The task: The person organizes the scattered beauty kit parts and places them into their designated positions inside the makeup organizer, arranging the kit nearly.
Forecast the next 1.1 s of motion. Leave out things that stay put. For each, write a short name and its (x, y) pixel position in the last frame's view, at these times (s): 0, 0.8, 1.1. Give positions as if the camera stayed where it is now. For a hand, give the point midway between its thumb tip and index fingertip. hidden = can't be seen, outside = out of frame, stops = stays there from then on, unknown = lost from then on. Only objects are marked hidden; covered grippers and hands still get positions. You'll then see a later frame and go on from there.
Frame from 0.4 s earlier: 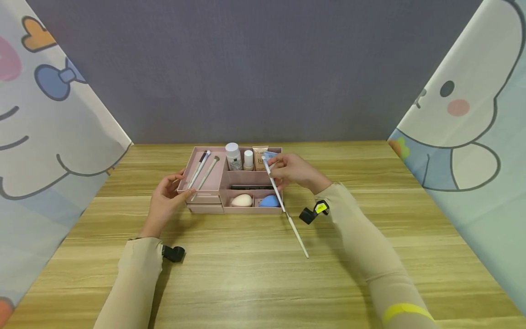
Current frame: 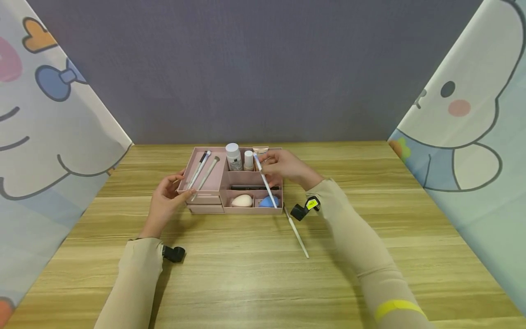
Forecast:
white makeup brush with pale blue tip: (265, 180) (249, 176) (238, 177)
right hand: (258, 167) (241, 164) (230, 163)

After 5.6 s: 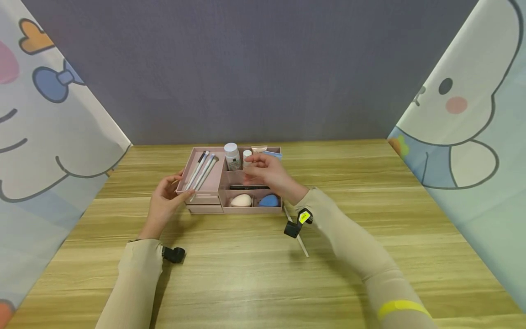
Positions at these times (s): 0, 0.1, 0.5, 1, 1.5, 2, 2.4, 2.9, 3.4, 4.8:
cream makeup brush with dark bristles: (295, 231) (295, 231) (295, 231) (295, 231) (295, 231) (295, 231) (296, 231) (296, 230) (299, 229) (298, 206)
right hand: (242, 166) (246, 170) (265, 182) (281, 195) (288, 214) (289, 223) (289, 223) (290, 223) (293, 223) (294, 195)

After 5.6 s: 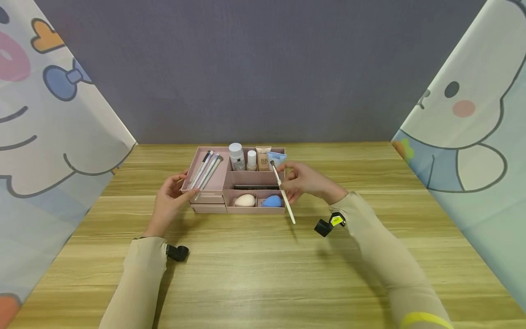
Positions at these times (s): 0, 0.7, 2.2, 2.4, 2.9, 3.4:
cream makeup brush with dark bristles: (283, 192) (267, 184) (224, 166) (220, 166) (213, 161) (207, 159)
right hand: (279, 182) (261, 173) (218, 155) (215, 155) (211, 149) (208, 145)

